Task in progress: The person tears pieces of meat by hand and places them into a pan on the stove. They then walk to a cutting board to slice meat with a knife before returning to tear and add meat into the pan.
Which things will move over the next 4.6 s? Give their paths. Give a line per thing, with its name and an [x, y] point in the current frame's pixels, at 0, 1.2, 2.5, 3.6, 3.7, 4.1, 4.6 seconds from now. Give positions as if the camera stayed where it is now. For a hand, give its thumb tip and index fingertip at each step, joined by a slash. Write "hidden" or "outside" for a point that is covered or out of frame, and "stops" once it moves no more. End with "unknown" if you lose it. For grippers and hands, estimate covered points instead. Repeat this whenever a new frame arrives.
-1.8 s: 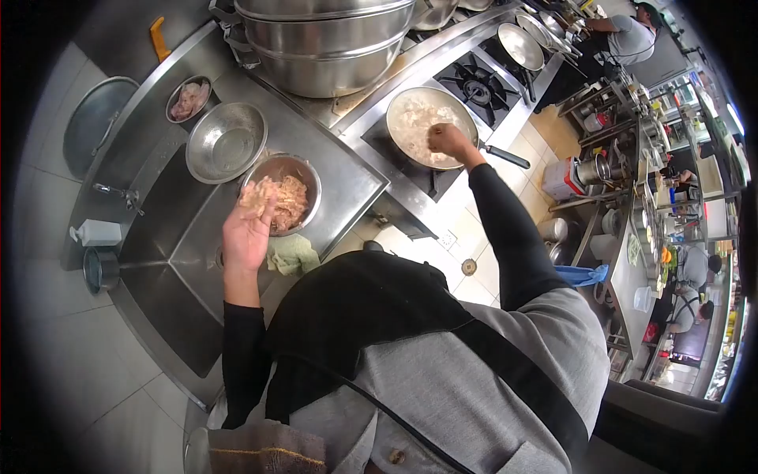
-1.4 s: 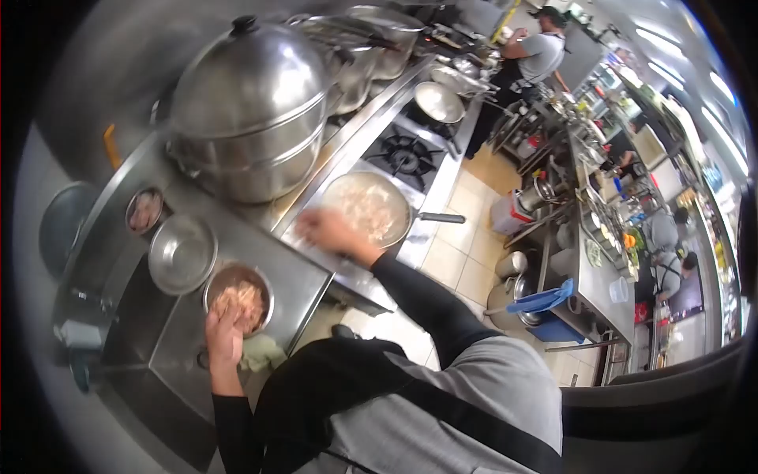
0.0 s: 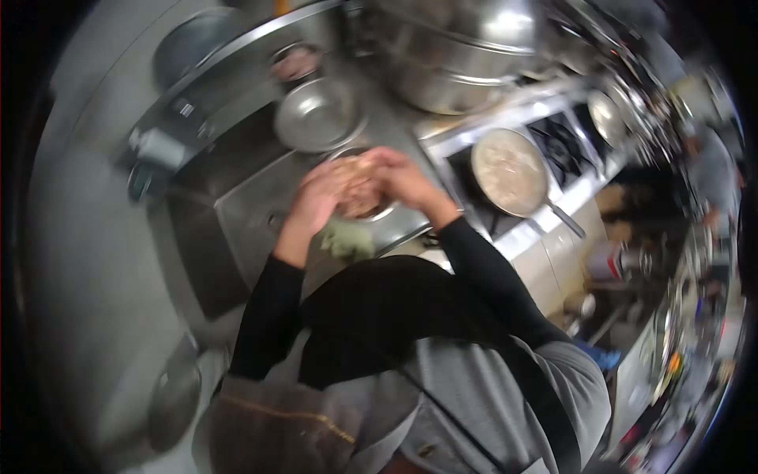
handful of raw meat strips: [353, 169] [347, 185] [346, 179] [311, 203] [323, 191] [352, 189] [327, 180]
left hand: [337, 172]/[350, 163] [332, 183]/[334, 176] [330, 177]/[330, 170] [314, 180]/[312, 179] [319, 180]/[321, 172] [349, 188]/[349, 175] [329, 180]/[330, 176]
right hand: [370, 173]/[362, 162] [363, 176]/[361, 176] [360, 168]/[360, 166] [527, 177]/[530, 183] [527, 177]/[531, 177] [513, 148]/[519, 141] [340, 191]/[333, 176]

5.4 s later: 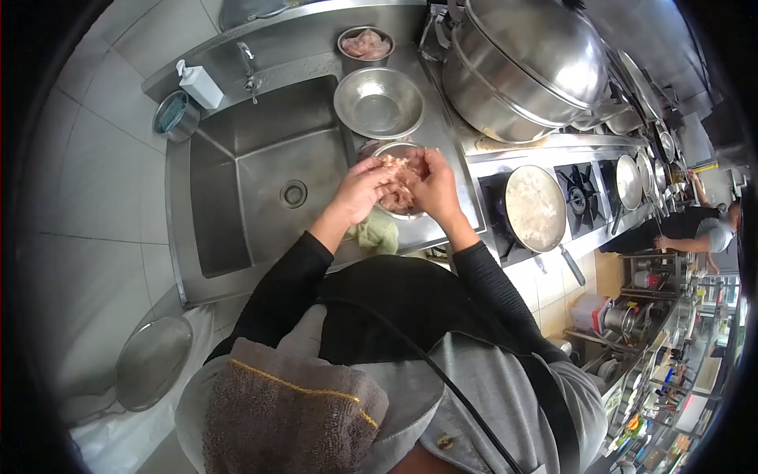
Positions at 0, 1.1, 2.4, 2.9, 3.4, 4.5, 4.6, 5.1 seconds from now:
handful of raw meat strips: [394, 167] [401, 179] [376, 194] [400, 174] [422, 170] hidden hidden hidden
left hand: [389, 167]/[393, 160] [405, 182]/[407, 173] [384, 170]/[382, 180] [395, 175]/[411, 159] [419, 180]/[415, 174] [369, 182]/[365, 178] [373, 184]/[372, 177] [367, 185]/[365, 174]
right hand: [409, 174]/[413, 153] [412, 191]/[411, 183] [541, 200]/[531, 222] [537, 198]/[550, 192] [427, 168]/[417, 175] [496, 178]/[493, 170] [434, 197]/[419, 192] [390, 180]/[379, 176]

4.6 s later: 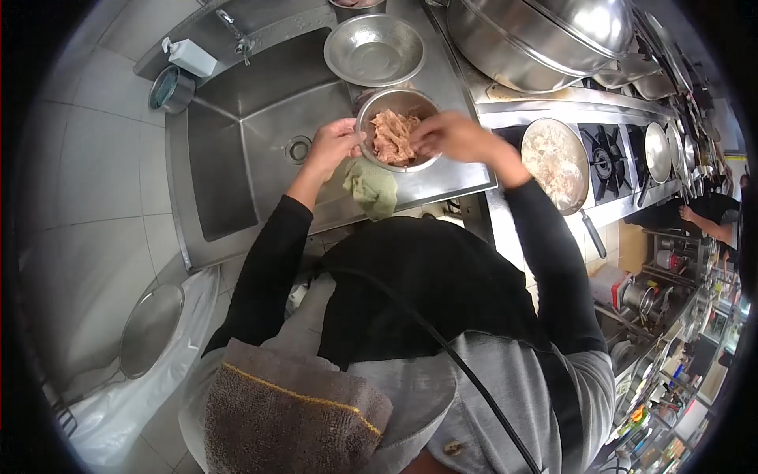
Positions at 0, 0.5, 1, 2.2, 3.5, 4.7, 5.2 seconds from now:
clump of marinated raw meat: [394, 136] [385, 139] [396, 145] [396, 145] [396, 145] [409, 123] [397, 130]
left hand: [363, 134]/[364, 127] [358, 135]/[356, 124] [388, 120]/[395, 106] [368, 111]/[371, 106] [390, 113]/[393, 102] [371, 143]/[365, 128] [355, 135]/[355, 127]
right hand: [430, 146]/[414, 141] [380, 128]/[369, 125] [409, 107]/[401, 94] [423, 102]/[417, 108] [416, 130]/[414, 97] [379, 142]/[383, 141] [400, 115]/[390, 118]

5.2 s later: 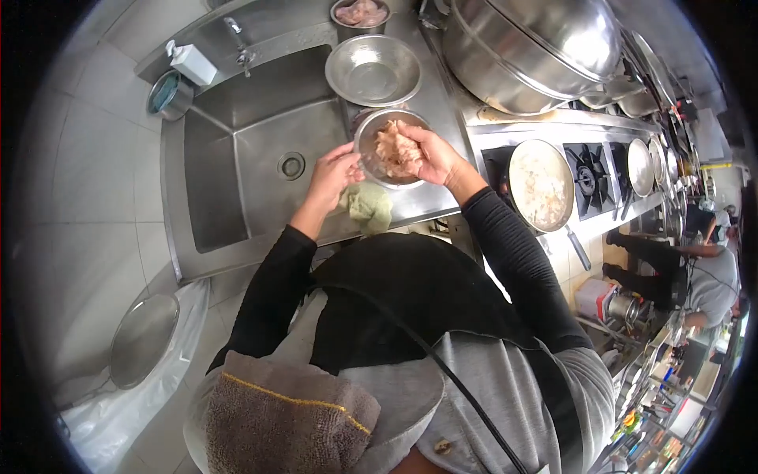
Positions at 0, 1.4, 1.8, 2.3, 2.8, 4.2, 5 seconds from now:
clump of marinated raw meat: [397, 149] [403, 148] [394, 157] [393, 153] [393, 158] [402, 149] [396, 168]
left hand: [355, 153]/[354, 145] [347, 156]/[344, 154] [369, 155]/[362, 143] [388, 135]/[387, 121] [382, 170]/[382, 165] [401, 145]/[394, 122] [385, 145]/[388, 134]
right hand: [401, 136]/[391, 138] [558, 149]/[558, 144] [391, 154]/[384, 140] [392, 128]/[385, 123] [388, 157]/[382, 143] [423, 129]/[423, 119] [416, 146]/[408, 121]

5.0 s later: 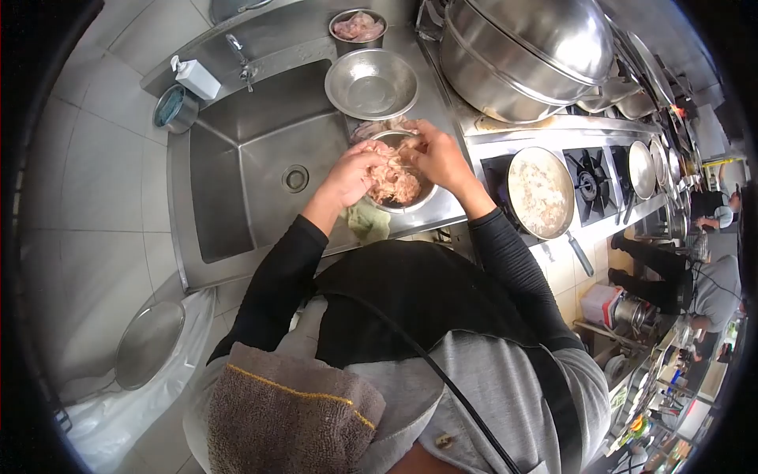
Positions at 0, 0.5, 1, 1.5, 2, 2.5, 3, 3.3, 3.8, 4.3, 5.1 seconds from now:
small portion of raw meat: hidden hidden hidden hidden hidden [382, 155] [373, 166] [364, 169] [373, 160] [387, 155] [364, 148]
left hand: [382, 158]/[385, 148] [387, 154]/[389, 142] [373, 146]/[383, 141] [381, 152]/[391, 147] [386, 153]/[391, 147] [392, 161]/[391, 152] [369, 137]/[377, 144] [365, 138]/[371, 147] [364, 144]/[375, 141] [392, 154]/[396, 146] [378, 155]/[379, 147]
right hand: [411, 158]/[403, 134] [396, 161]/[397, 151] [406, 152]/[394, 144] [404, 160]/[406, 150] [398, 159]/[393, 145] [401, 154]/[399, 148] [405, 144]/[401, 140] [430, 129]/[425, 133] [507, 174]/[504, 180] [529, 164]/[532, 160] [391, 163]/[388, 151]

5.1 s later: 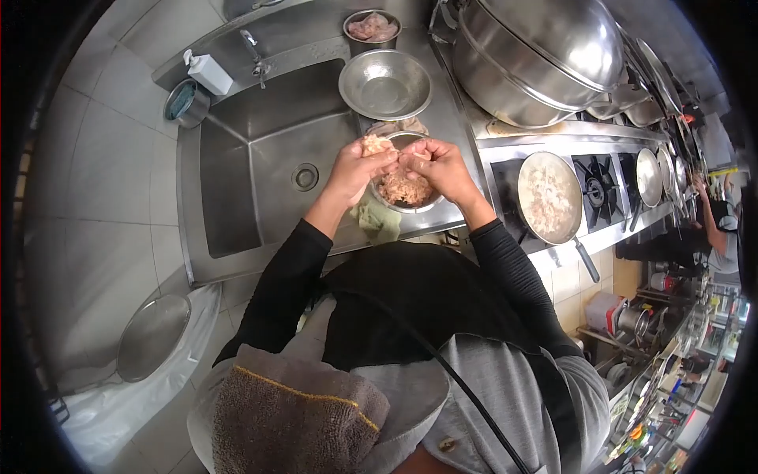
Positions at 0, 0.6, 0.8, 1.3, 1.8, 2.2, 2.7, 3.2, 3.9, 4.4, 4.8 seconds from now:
small portion of raw meat: [378, 147] [366, 165] [367, 171] [402, 168] [411, 160] [409, 157] [392, 154] hidden hidden hidden hidden
left hand: [392, 155]/[393, 147] [361, 144]/[375, 151] [363, 143]/[372, 155] [401, 165]/[406, 156] [388, 154]/[389, 148] [404, 158]/[407, 148] [385, 153]/[392, 145] [343, 142]/[340, 152] [360, 165]/[359, 162] [375, 169]/[372, 168] [372, 174]/[369, 169]
right hand: [405, 162]/[402, 150] [508, 182]/[506, 200] [560, 194]/[553, 215] [567, 167]/[562, 166] [412, 170]/[411, 143] [412, 171]/[417, 143] [430, 152]/[425, 151] [506, 190]/[499, 190] [564, 171]/[553, 179] [423, 188]/[416, 172] [411, 173]/[409, 165]

